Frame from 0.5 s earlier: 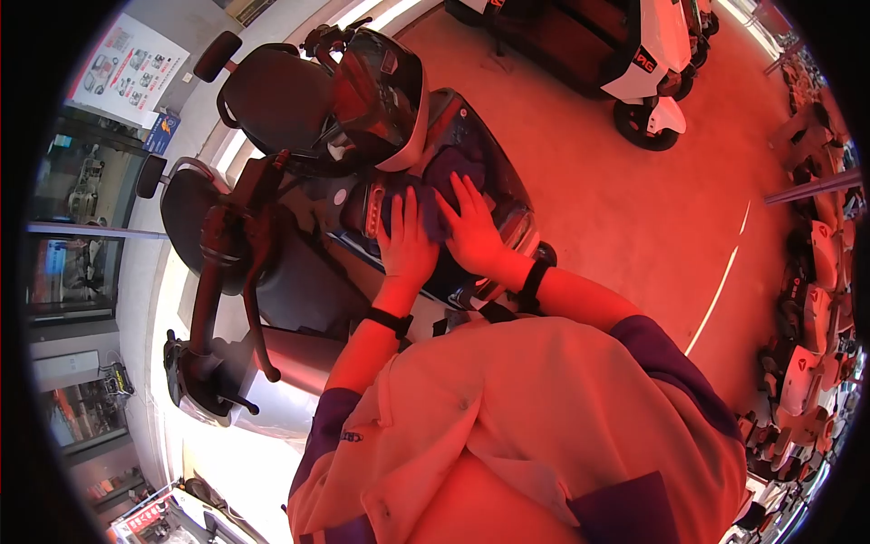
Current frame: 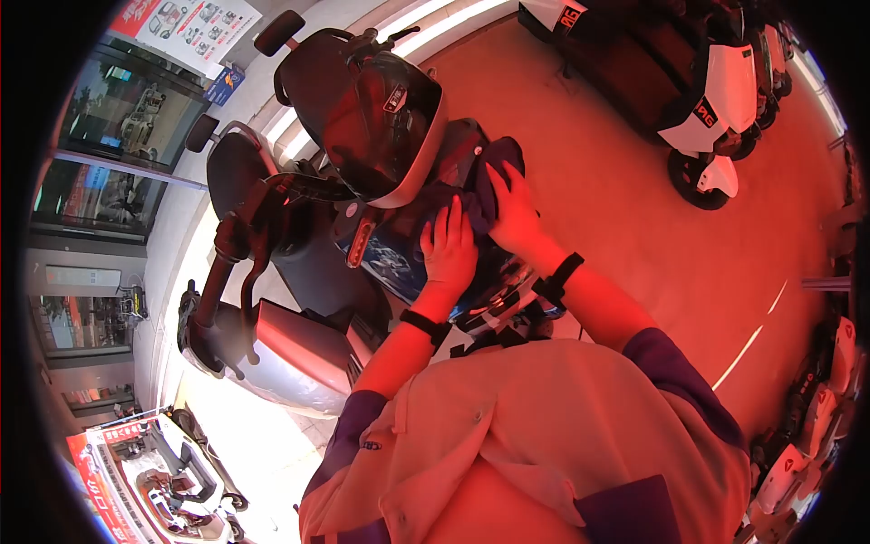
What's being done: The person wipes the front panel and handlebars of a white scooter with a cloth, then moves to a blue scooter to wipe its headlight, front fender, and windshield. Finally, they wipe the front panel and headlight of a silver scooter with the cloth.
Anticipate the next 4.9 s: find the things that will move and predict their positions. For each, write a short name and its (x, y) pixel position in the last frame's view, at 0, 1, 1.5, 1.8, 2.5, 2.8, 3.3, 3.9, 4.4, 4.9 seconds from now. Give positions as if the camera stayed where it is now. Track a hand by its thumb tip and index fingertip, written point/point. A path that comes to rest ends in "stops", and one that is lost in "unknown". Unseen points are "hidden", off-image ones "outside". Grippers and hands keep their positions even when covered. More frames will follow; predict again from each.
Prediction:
dark purple cloth: (476, 190) (354, 140) (376, 139) (392, 106) (386, 102) (427, 110) (380, 85) (360, 170) (443, 216) (436, 202)
left hand: (467, 243)/(462, 213) (360, 221)/(340, 180) (379, 230)/(370, 195) (392, 203)/(384, 161) (378, 166)/(365, 126) (423, 181)/(423, 138) (392, 145)/(375, 107) (409, 239)/(387, 215) (430, 254)/(425, 224) (438, 259)/(424, 227)
right hand: (483, 208)/(491, 166) (374, 169)/(335, 137) (374, 179)/(356, 153) (390, 109)/(395, 68) (391, 111)/(387, 72) (416, 117)/(427, 88) (385, 72)/(377, 63) (377, 182)/(330, 162) (462, 226)/(445, 190) (451, 211)/(439, 172)

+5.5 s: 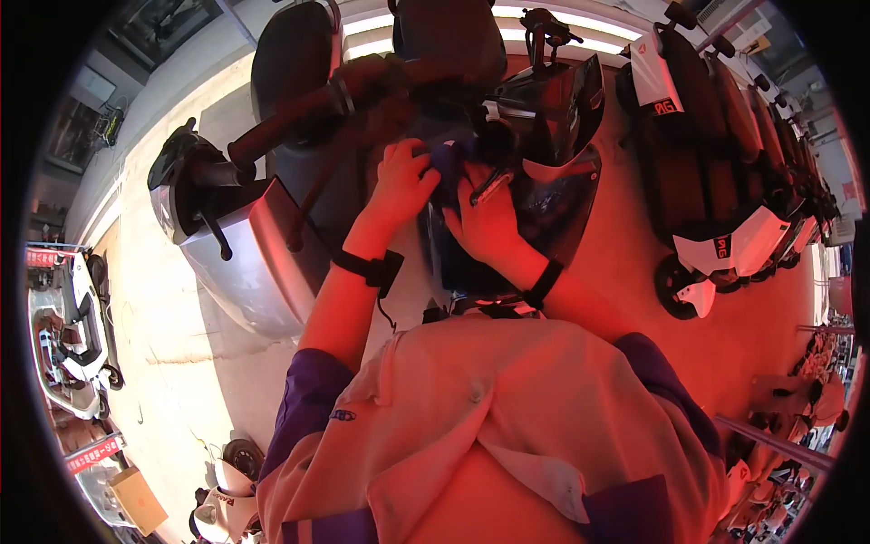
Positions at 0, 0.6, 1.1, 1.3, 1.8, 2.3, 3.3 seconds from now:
dark purple cloth: (447, 167) (433, 193) (573, 191) (579, 190) (578, 186) (586, 181) (430, 172)
left hand: (426, 176)/(431, 159) (421, 208)/(419, 185) (559, 210)/(566, 192) (563, 220)/(571, 195) (559, 223)/(569, 201) (564, 213)/(573, 199) (403, 174)/(424, 150)
right hand: (450, 209)/(459, 178) (461, 232)/(454, 213) (581, 170)/(575, 146) (587, 171)/(583, 152) (586, 173)/(590, 142) (586, 179)/(593, 152) (444, 204)/(443, 169)

